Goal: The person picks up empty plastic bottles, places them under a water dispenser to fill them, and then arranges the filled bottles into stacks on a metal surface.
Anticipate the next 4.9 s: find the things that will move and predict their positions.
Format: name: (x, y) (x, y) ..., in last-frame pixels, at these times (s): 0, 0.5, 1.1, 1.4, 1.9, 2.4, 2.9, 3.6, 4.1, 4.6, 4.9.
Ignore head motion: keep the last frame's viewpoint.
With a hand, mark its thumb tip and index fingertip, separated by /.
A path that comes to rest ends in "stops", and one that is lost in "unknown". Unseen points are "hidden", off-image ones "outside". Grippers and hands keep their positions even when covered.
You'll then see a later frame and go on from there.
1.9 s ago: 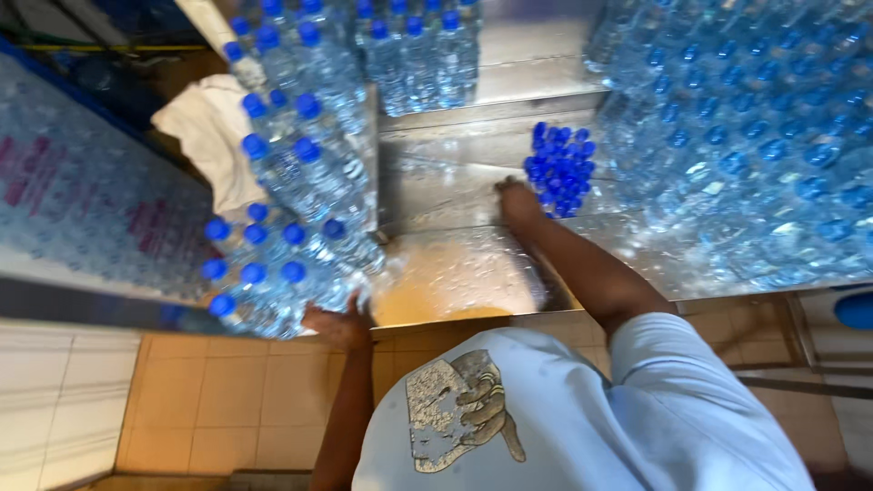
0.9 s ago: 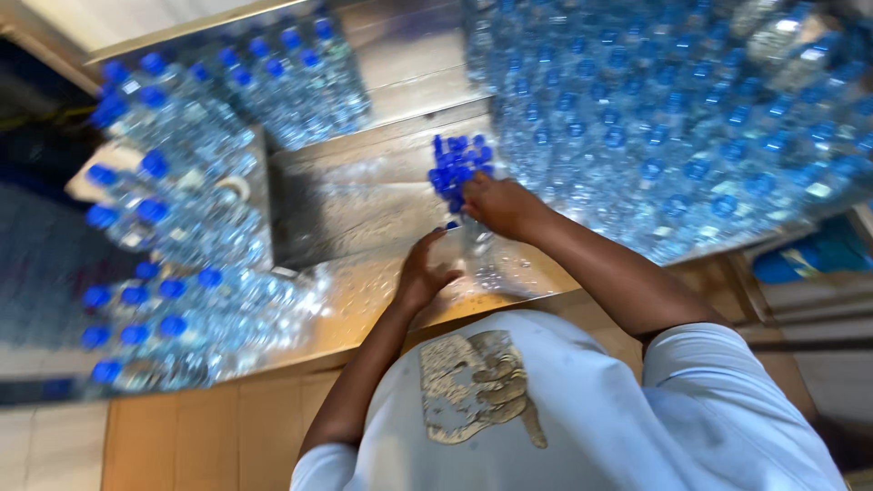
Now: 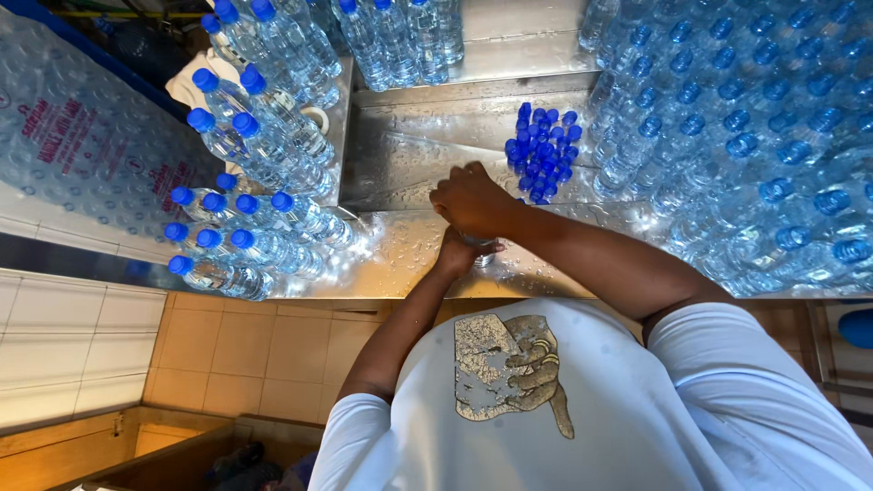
clear plastic water bottle: (476, 239) (471, 249) (400, 266) (326, 278) (315, 299) (255, 310) (281, 290) (271, 282) stops
clear plastic water bottle: hidden hidden hidden hidden hidden hidden hidden hidden (781, 228) (722, 260) (543, 245)
blue bottle cap: hidden hidden (449, 236) (365, 252) (345, 278) (252, 278) (245, 280) (228, 271) stops
left hand: (510, 252)/(485, 223) (511, 261)/(492, 222) (377, 257)/(379, 251) (319, 267)/(317, 264) (307, 299)/(294, 294) (326, 307)/(283, 306) (319, 281)/(272, 291) (417, 261)/(385, 256) (471, 226)/(462, 219) (510, 238)/(502, 226) (543, 274)/(536, 211)
right hand: (438, 211)/(445, 209) (475, 231)/(470, 224) (457, 203)/(443, 203) (408, 210)/(392, 208) (400, 222)/(393, 231) (308, 268)/(327, 266) (417, 295)/(418, 266) (548, 204)/(554, 187) (852, 180)/(853, 155) (718, 235)/(738, 229) (544, 222)/(560, 208)

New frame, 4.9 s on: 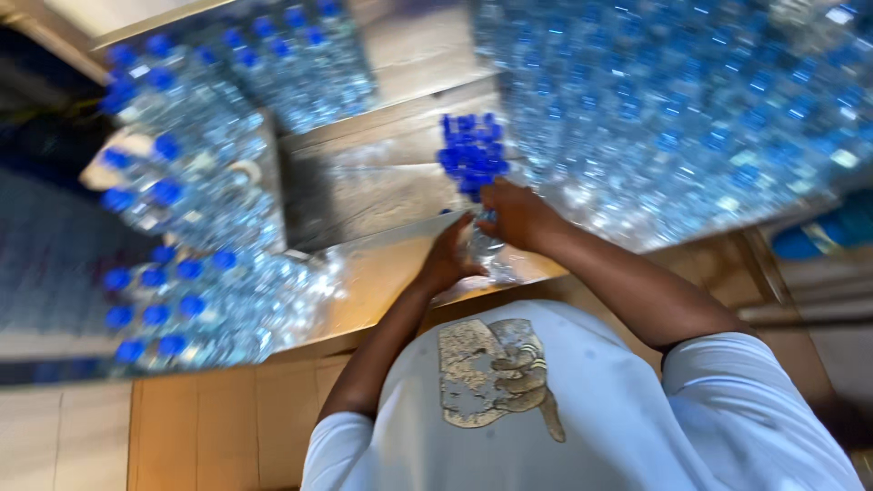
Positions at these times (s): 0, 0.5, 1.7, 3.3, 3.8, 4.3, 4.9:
clear plastic water bottle: (484, 243) (441, 240) (438, 233) outside outside outside (442, 139)
left hand: (491, 270)/(471, 213) (473, 246)/(444, 213) (470, 255)/(431, 212) unknown
right hand: (479, 222)/(490, 206) (386, 223)/(402, 208) (383, 223)/(397, 211) outside outside outside (428, 78)/(435, 74)

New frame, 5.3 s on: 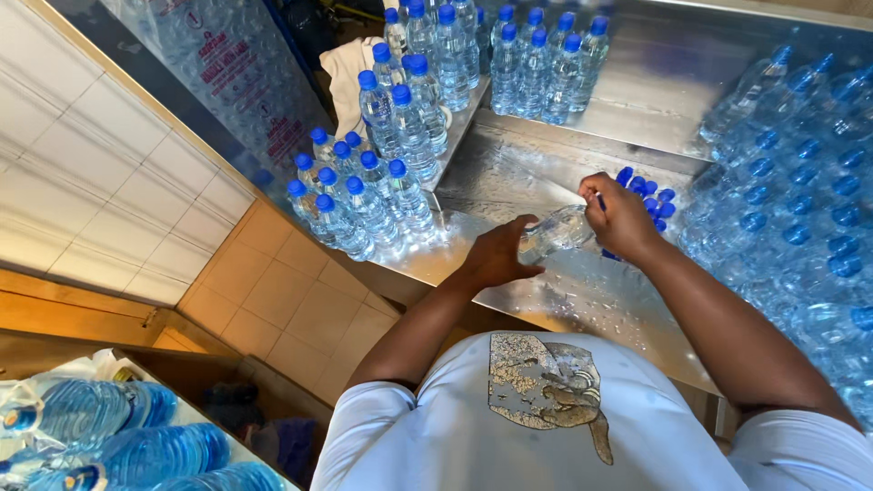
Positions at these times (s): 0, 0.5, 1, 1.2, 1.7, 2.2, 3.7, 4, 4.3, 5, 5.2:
clear plastic water bottle: (557, 232) (515, 241) (477, 258) (465, 259) (420, 231) (402, 232) stops
clear plastic water bottle: hidden hidden hidden hidden hidden hidden (607, 294) (608, 295) (609, 300) (604, 286) (582, 262)
blue bottle cap: (599, 202) (563, 246) (526, 248) (500, 232) (434, 192) (385, 206) stops
left hand: (540, 266)/(532, 223) (479, 236)/(477, 220) (434, 241)/(438, 251) (427, 246)/(429, 263) (434, 259)/(404, 239) (428, 250)/(387, 247) (616, 309)/(607, 276) (617, 316)/(608, 282) (621, 323)/(613, 287) (599, 293)/(597, 257) (521, 228)/(553, 250)
right hand: (588, 201)/(582, 193) (570, 213)/(557, 221) (530, 221)/(539, 230) (519, 244)/(511, 237) (427, 209)/(442, 201) (570, 245)/(575, 229) (573, 240)/(578, 243) (575, 250)/(578, 258) (572, 261)/(575, 262) (611, 266)/(614, 259) (640, 244)/(621, 232)

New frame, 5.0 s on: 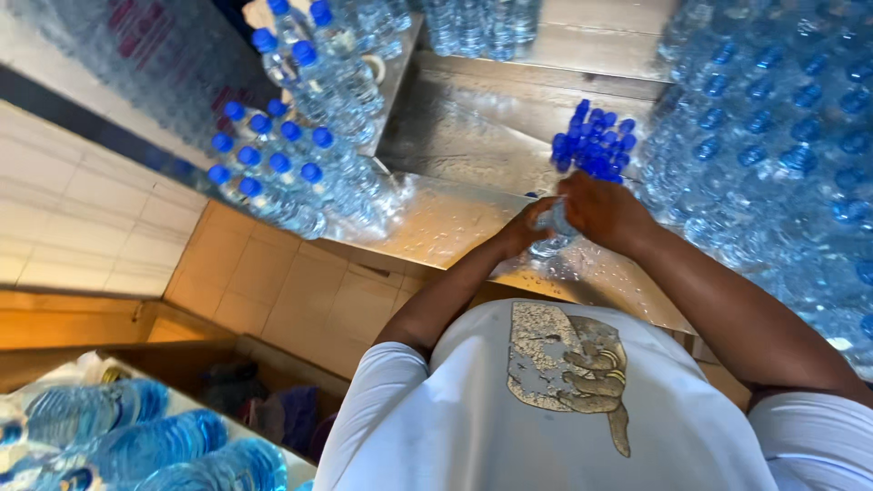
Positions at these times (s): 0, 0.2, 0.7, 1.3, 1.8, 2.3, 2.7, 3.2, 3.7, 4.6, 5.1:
clear plastic water bottle: (554, 226) (527, 206) (470, 211) (352, 250) (319, 224) stops
clear plastic water bottle: hidden hidden hidden hidden hidden hidden hidden (740, 197) (551, 212) (540, 221) (544, 211)
blue bottle cap: hidden hidden (529, 189) (393, 198) (285, 205) stops
left hand: (557, 232)/(556, 194) (472, 176)/(508, 193) (413, 198)/(426, 202) (382, 257)/(341, 246) (371, 237)/(314, 240) (361, 230)/(312, 245) (390, 243)/(361, 247) (501, 223)/(496, 207) (580, 240)/(557, 189) (568, 227)/(550, 197) (563, 246)/(543, 195)
right hand: (562, 204)/(567, 196) (585, 179)/(565, 168) (526, 175)/(520, 161) (346, 238)/(348, 226) (528, 169)/(530, 162) (566, 182)/(566, 172) (590, 173)/(593, 168) (763, 154)/(773, 151) (549, 187)/(560, 181) (514, 177)/(513, 180) (522, 171)/(517, 174)

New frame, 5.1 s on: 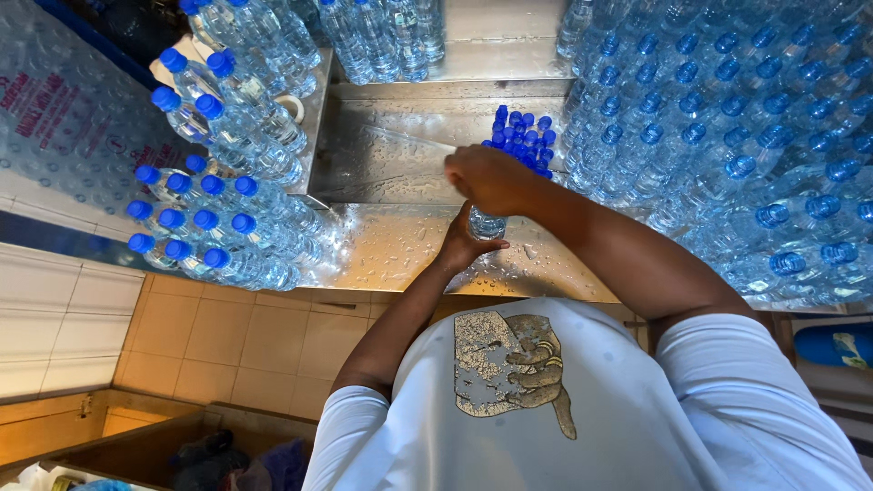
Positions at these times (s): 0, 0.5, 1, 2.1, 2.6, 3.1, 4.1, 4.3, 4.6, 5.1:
clear plastic water bottle: (486, 218) (484, 243) (449, 221) (358, 203) (336, 215) (329, 217) stops
clear plastic water bottle: hidden hidden hidden hidden hidden hidden (587, 180) (577, 190) (503, 194) (453, 233)
blue bottle cap: hidden hidden (493, 212) (370, 150) (297, 187) stops
left hand: (511, 248)/(484, 202) (475, 242)/(468, 212) (405, 214)/(408, 207) (361, 245)/(338, 224) (370, 244)/(379, 233) (404, 226)/(416, 218) (482, 210)/(487, 205) (471, 199)/(480, 200) (438, 183)/(468, 186) (401, 237)/(409, 250)
right hand: (456, 184)/(453, 187) (480, 226)/(482, 212) (500, 172)/(487, 176) (383, 154)/(390, 158) (348, 209)/(345, 174) (528, 203)/(539, 202) (584, 151)/(592, 142) (579, 161)/(585, 152) (565, 156)/(556, 161) (499, 188)/(505, 183)

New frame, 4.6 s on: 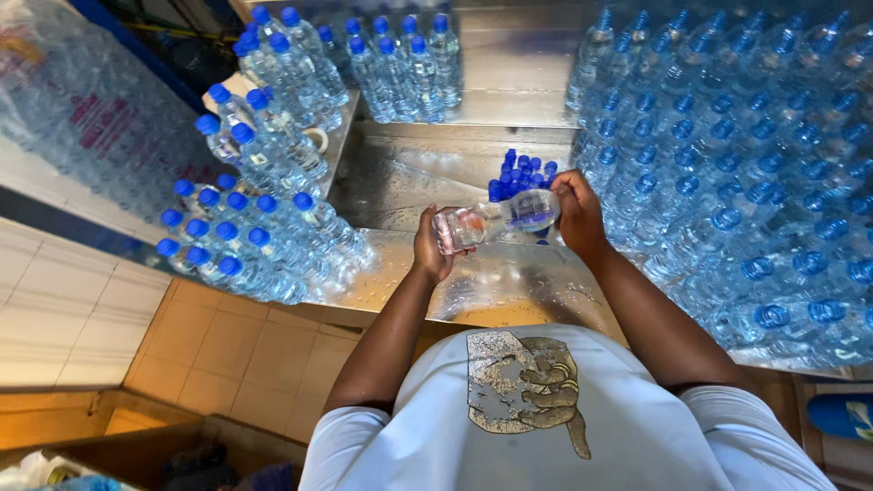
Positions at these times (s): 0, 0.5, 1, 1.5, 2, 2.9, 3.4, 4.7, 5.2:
clear plastic water bottle: (498, 220) (447, 254) (406, 256) (390, 267) (344, 276) (327, 264) stops
clear plastic water bottle: hidden hidden hidden hidden hidden hidden (593, 187) (405, 273) (352, 289)
blue bottle cap: hidden hidden (438, 229) (406, 236) (311, 253) (296, 242) stops
left hand: (438, 206)/(467, 211) (398, 253)/(406, 266) (356, 263)/(365, 264) (344, 277)/(357, 281) (381, 283)/(343, 272) (388, 283)/(366, 298) (440, 238)/(432, 248) (355, 290)/(362, 291) (358, 327)/(316, 316)
right hand: (556, 188)/(548, 191) (493, 213)/(500, 210) (452, 210)/(463, 213) (423, 218)/(443, 232) (307, 255)/(341, 251) (527, 213)/(526, 206) (597, 154)/(619, 143) (432, 222)/(432, 233) (386, 249)/(380, 233)

